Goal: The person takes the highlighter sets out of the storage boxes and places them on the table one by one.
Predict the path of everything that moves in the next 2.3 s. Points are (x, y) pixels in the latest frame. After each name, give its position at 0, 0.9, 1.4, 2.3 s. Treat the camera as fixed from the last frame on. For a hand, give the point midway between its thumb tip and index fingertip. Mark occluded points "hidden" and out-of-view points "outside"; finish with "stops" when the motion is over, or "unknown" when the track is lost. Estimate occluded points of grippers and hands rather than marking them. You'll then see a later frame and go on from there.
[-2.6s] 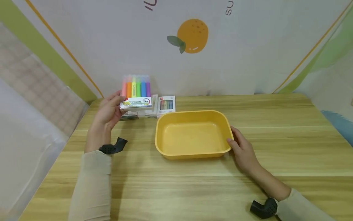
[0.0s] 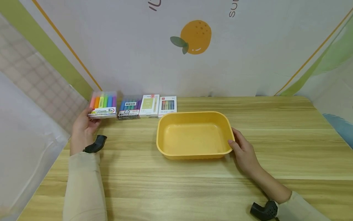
left hand: (89, 106) (92, 108) (92, 108) (95, 111)

